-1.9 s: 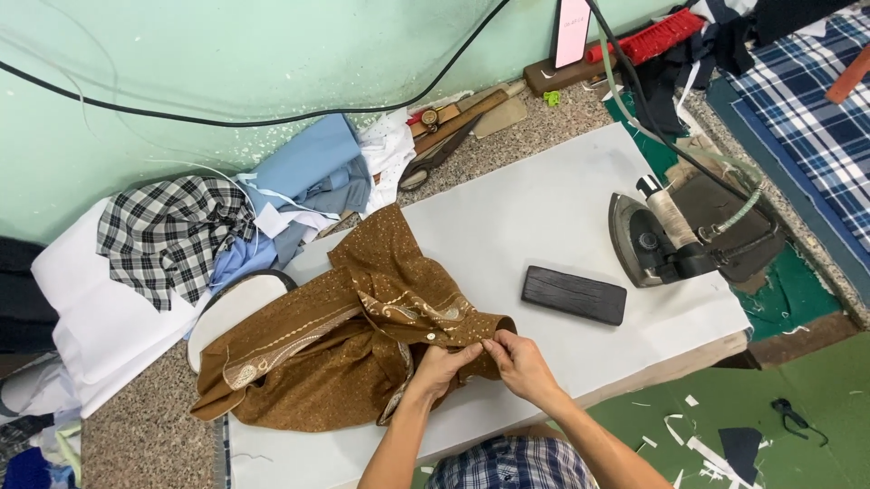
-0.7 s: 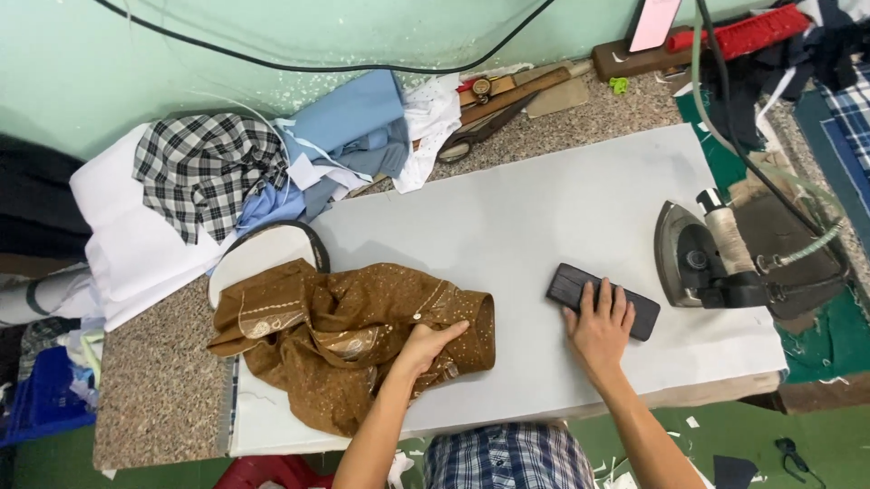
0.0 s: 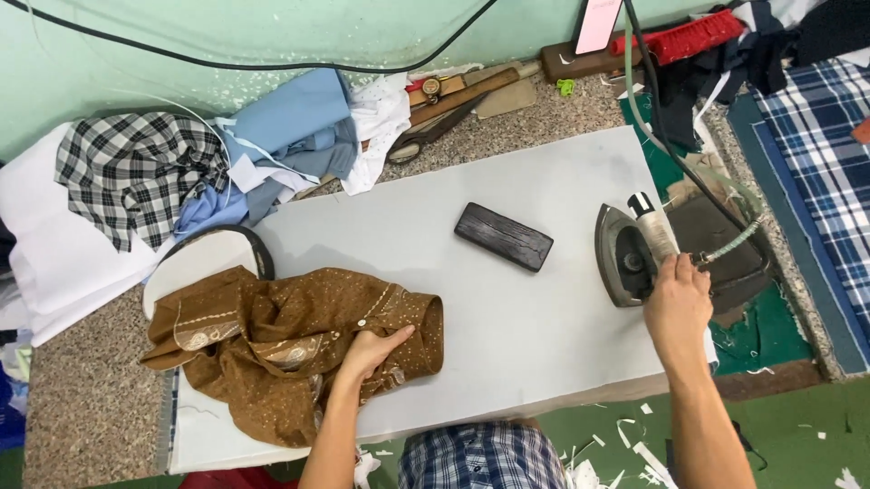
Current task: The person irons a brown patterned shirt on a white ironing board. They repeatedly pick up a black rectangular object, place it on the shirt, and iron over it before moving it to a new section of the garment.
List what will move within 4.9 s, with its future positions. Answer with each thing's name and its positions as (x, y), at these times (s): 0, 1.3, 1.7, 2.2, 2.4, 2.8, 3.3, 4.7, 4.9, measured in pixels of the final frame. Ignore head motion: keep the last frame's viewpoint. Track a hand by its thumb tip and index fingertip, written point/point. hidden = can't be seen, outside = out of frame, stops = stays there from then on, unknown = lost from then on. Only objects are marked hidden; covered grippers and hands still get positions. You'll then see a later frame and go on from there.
black rectangular block: (503, 236) (503, 236) (503, 236) (503, 236) (503, 236) (503, 236) (503, 236) (474, 339) (473, 340)
steam iron: (642, 254) (474, 359) (478, 368) (478, 355) (484, 355) (626, 293) (638, 254) stops
left hand: (415, 329)/(376, 350) (418, 347)/(403, 347) (416, 348)/(404, 340) (419, 346)/(398, 345) (419, 345)/(395, 347) (421, 347)/(393, 354) (420, 343)/(389, 354) (418, 345)/(400, 357) (420, 345)/(401, 356)
right hand: (668, 285)/(671, 264) (444, 345)/(468, 337) (448, 362)/(471, 352) (447, 343)/(469, 337) (449, 348)/(472, 340) (607, 263)/(635, 260) (549, 277)/(555, 235) (460, 356)/(447, 330) (458, 356)/(447, 332)

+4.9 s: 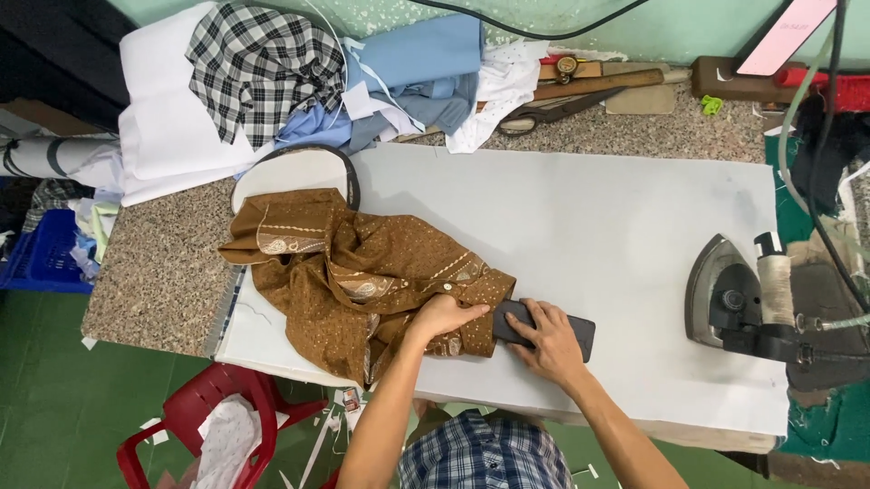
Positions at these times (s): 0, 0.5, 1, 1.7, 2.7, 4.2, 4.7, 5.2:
black rectangular block: (544, 330) (581, 332) (631, 270) stops
steam iron: (738, 300) (738, 300) (738, 300) (738, 300) (740, 295) (534, 341) (615, 382) (756, 318)
left hand: (490, 317)/(459, 321) (486, 316)/(458, 314) (467, 303)/(450, 293) (462, 306)/(447, 293) (485, 301)/(444, 311) (479, 302)/(454, 306) (478, 301)/(449, 307) (481, 300)/(439, 305)
right hand: (513, 341)/(508, 314) (549, 336)/(550, 306) (490, 353)/(492, 315) (496, 350)/(498, 312) (766, 334)/(782, 299) (510, 315)/(530, 325) (608, 354)/(631, 361) (741, 355)/(791, 320)

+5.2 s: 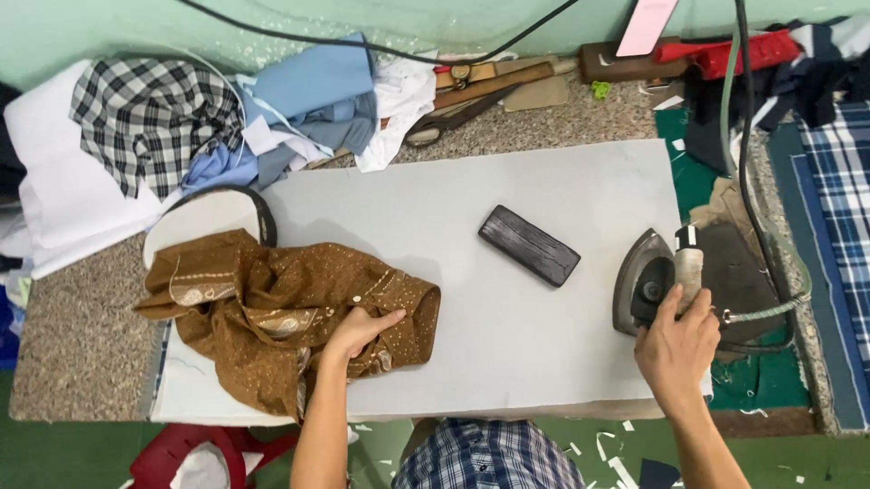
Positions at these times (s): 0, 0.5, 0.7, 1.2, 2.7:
brown patterned shirt: (288, 319) (289, 315) (287, 314) (283, 315) outside
black rectangular block: (529, 246) (517, 274) (492, 330) (492, 344) (441, 470)
left hand: (405, 313)/(361, 326) (397, 328)/(384, 319) (397, 329)/(386, 318) (392, 319)/(384, 307) outside
right hand: (650, 324)/(685, 284) (503, 295)/(510, 260) (475, 347)/(473, 309) (472, 348)/(470, 312) outside

